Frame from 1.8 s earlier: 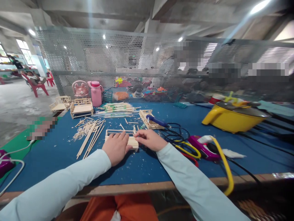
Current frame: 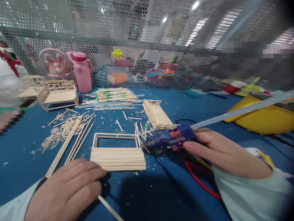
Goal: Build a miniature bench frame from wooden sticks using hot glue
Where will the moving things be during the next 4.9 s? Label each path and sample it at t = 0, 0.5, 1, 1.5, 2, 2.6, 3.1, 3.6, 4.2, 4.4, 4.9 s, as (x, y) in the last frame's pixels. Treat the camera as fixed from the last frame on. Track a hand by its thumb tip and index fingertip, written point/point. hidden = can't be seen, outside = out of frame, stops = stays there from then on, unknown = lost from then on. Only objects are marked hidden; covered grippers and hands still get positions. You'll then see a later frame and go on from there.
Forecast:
blue hot glue gun: (171, 139) (171, 138) (160, 126) (119, 129) (119, 130) (165, 109) (160, 114) (163, 116) stops
thin wooden stick: (107, 204) (108, 199) (115, 198) (117, 192) (117, 192) (116, 185) (121, 167) (124, 151) (117, 146) stops
left hand: (91, 191)/(103, 189) (95, 190)/(106, 186) (97, 190)/(107, 188) (98, 186)/(104, 188) (97, 187)/(104, 189) (101, 185)/(111, 181) (107, 157)/(123, 148) (108, 164)/(118, 156) (71, 124)/(78, 121) (73, 134)/(86, 129) (80, 144)/(97, 144)
right hand: (181, 142)/(174, 149) (184, 142)/(183, 152) (163, 133)/(176, 152) (119, 133)/(134, 147) (118, 134)/(131, 145) (167, 115)/(167, 106) (177, 121)/(166, 114) (141, 155)/(136, 154) (141, 142)/(140, 144) (138, 144)/(137, 146) (140, 144)/(136, 146)

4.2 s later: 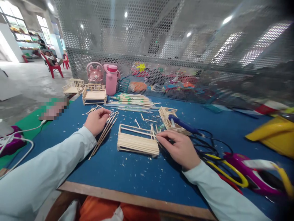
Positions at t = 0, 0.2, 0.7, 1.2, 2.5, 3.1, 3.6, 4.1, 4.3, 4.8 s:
left hand: (107, 114)/(110, 114) (108, 121)/(116, 120) (110, 130)/(122, 133) (111, 131)/(122, 134) (130, 141)/(129, 128) (125, 143)/(115, 120) (124, 130)/(120, 129) (109, 113)/(108, 114) (104, 116)/(101, 118) (103, 131)/(101, 133)
right hand: (158, 136)/(156, 138) (156, 136)/(154, 139) (157, 138)/(153, 140) (151, 152)/(151, 140) (151, 150)/(151, 134) (151, 152)/(159, 121) (151, 147)/(155, 123) (153, 148)/(155, 123) (153, 150)/(153, 126) (151, 150)/(151, 127)

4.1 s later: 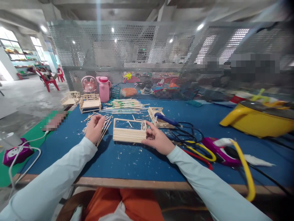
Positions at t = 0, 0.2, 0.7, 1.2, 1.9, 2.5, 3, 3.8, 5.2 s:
wooden stick bench frame: (130, 133) (130, 135) (128, 137) (129, 139) stops
thin wooden stick: hidden hidden hidden (97, 119) (127, 126) (128, 127) (165, 119) (126, 131) (134, 135)
left hand: (104, 117)/(103, 118) (100, 120)/(98, 123) (101, 134)/(99, 136) (106, 119)/(103, 121) (115, 116)/(118, 120) (112, 118)/(118, 124) (127, 132)/(128, 135) (113, 129)/(112, 125) (134, 145)/(132, 133)
right hand: (142, 141)/(143, 121) (142, 143)/(143, 124) (140, 142)/(141, 125) (150, 126)/(149, 125) (142, 130)/(142, 135) (145, 131)/(142, 133) (154, 120)/(148, 125) (142, 131)/(134, 133) (147, 131)/(138, 131)

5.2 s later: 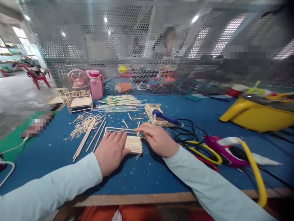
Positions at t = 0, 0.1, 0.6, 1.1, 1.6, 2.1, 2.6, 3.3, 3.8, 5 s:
dark blue-handled cutting pliers: (162, 144) (162, 144) (162, 144) (162, 144) (162, 144) (162, 144) (162, 144) (167, 132) hidden (142, 141)
thin wooden stick: (130, 137) (130, 137) (130, 137) (130, 137) (131, 138) (136, 138) (132, 140) (143, 145) (141, 151) (128, 138)
left hand: (129, 149)/(127, 134) (130, 149)/(127, 135) (131, 146)/(129, 133) (130, 147)/(128, 134) (121, 140)/(132, 129) (134, 137)/(139, 135) (127, 135)/(131, 136) (131, 146)/(136, 145) (135, 152)/(140, 155) (131, 137)/(130, 147)
right hand: (144, 132)/(134, 133) (145, 133)/(139, 134) (142, 135)/(139, 139) (142, 136)/(141, 141) (143, 133)/(142, 136) (142, 136)/(138, 139) (160, 128)/(157, 121) (176, 147)/(175, 146) unknown

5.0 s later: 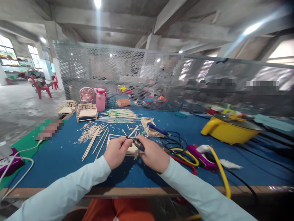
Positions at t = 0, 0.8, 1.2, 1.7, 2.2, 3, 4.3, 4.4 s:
dark blue-handled cutting pliers: (139, 145) (146, 145) (148, 148) (150, 152) stops
thin wooden stick: (129, 141) (133, 138) (130, 132) (126, 127) (122, 138) (120, 139) (125, 140) (125, 140)
left hand: (131, 140)/(130, 148) (126, 139)/(134, 135) (130, 144)/(141, 134) (115, 130)/(117, 125) (109, 136)/(109, 134) (107, 140)/(108, 135) (109, 136)/(109, 130) (118, 141)/(119, 132)
right hand: (141, 150)/(137, 145) (144, 147)/(150, 142) (142, 150)/(139, 142) (140, 134)/(138, 136) (136, 141)/(132, 143) (134, 141)/(132, 144) (137, 153)/(133, 144) (137, 152)/(133, 144)

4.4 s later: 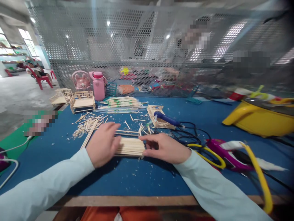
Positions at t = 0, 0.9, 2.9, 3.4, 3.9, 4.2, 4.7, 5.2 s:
blue hot glue gun: (164, 118) (163, 117) (166, 114) (124, 123) (125, 123) (125, 125) (161, 112) (157, 112)
thin wooden stick: (128, 139) hidden (114, 163) (108, 162) (109, 162) (111, 162) (109, 154) (124, 122)
left hand: (118, 137)/(119, 125) (129, 138)/(128, 145) (107, 159)/(111, 159) (105, 156)/(116, 149) (106, 154)/(116, 150) (107, 154)/(118, 148) (108, 148)/(114, 147) (120, 125)/(123, 123)
right hand: (143, 151)/(137, 140) (160, 121)/(161, 119) (169, 115)/(172, 125) (127, 124)/(128, 130) (129, 125)/(133, 131) (129, 127)/(135, 134) (164, 115)/(162, 108) (162, 116)/(157, 109)

